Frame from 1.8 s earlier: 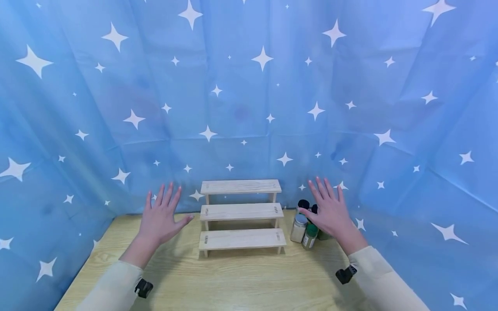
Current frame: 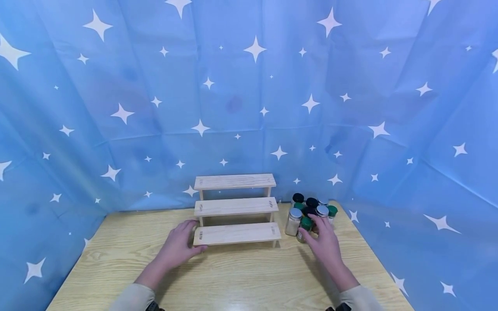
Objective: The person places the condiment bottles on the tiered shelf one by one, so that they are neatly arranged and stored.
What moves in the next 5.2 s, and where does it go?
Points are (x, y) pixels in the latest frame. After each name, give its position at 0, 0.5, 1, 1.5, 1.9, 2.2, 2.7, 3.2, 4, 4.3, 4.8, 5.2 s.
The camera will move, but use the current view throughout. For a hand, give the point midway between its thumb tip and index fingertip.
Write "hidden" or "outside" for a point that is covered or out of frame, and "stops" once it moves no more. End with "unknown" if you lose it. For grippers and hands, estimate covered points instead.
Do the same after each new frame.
green-capped bottle of brown spice: (303, 229) (305, 230) (304, 224) (278, 203) (251, 186) (234, 176) (214, 171) stops
right hand: (310, 222) (312, 225) (311, 216) (283, 195) (256, 175) (239, 166) (217, 161) (213, 163) (237, 175) (258, 186) (290, 199) (298, 205)

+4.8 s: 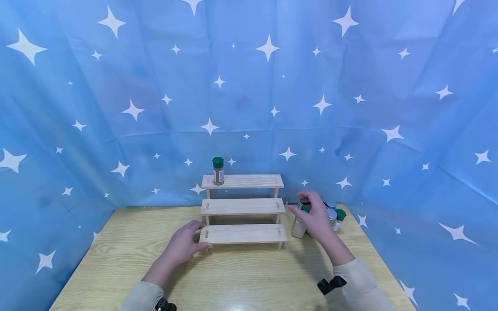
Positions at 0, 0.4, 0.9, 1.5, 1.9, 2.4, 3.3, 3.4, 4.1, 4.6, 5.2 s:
silver-lidded jar of beige powder: (298, 228) (298, 228) (298, 228) (298, 225) (298, 227) (298, 228) (289, 194) (284, 190) (252, 173) (244, 172) (244, 172)
right hand: (299, 201) (307, 208) (306, 215) (303, 218) (301, 220) (302, 220) (292, 186) (287, 181) (255, 164) (246, 163) (248, 162)

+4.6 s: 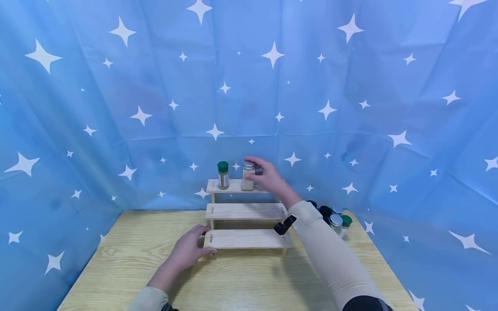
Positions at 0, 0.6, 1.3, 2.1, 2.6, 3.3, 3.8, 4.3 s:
black-lidded jar of yellow powder: (317, 234) (317, 234) (317, 234) (317, 234) (319, 229) (318, 232) (320, 224) (314, 210)
right hand: (251, 167) (252, 166) (297, 190) (323, 217) (324, 220) (323, 226) (325, 217) (318, 201)

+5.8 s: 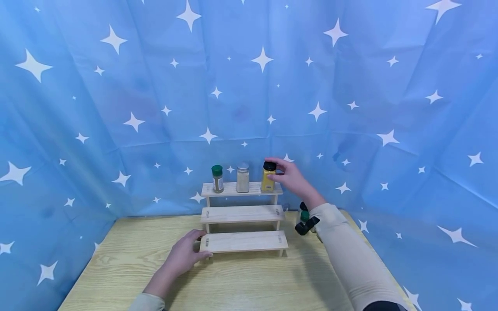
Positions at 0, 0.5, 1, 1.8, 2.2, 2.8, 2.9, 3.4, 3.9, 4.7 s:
green-capped bottle with white label: (303, 219) (303, 219) (303, 219) (303, 219) (303, 219) (304, 222) (303, 222) (303, 224) (301, 225) (293, 206)
right hand: (272, 168) (270, 169) (278, 169) (307, 201) (309, 210) (307, 215) (307, 216) (307, 218) (306, 219) (295, 201)

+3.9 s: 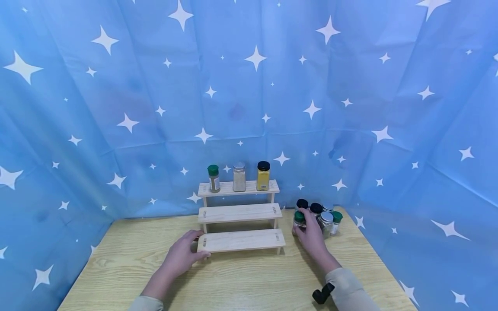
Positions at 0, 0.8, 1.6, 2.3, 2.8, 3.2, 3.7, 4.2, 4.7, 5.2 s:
green-capped bottle with white label: (298, 223) (289, 204) (251, 198) (221, 201) (215, 204) stops
right hand: (303, 217) (291, 199) (253, 192) (223, 195) (217, 198) (217, 199) (217, 199) (235, 205) (274, 210) (307, 215)

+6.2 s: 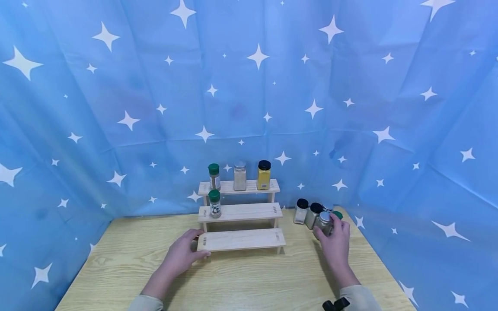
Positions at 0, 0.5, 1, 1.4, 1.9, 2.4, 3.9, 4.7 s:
silver-lidded jar of green herbs: (322, 225) (319, 228) (310, 224) (297, 213) (272, 202) (250, 201) (239, 203) (239, 203)
right hand: (330, 221) (327, 223) (316, 218) (303, 207) (277, 196) (253, 193) (256, 198) (324, 207)

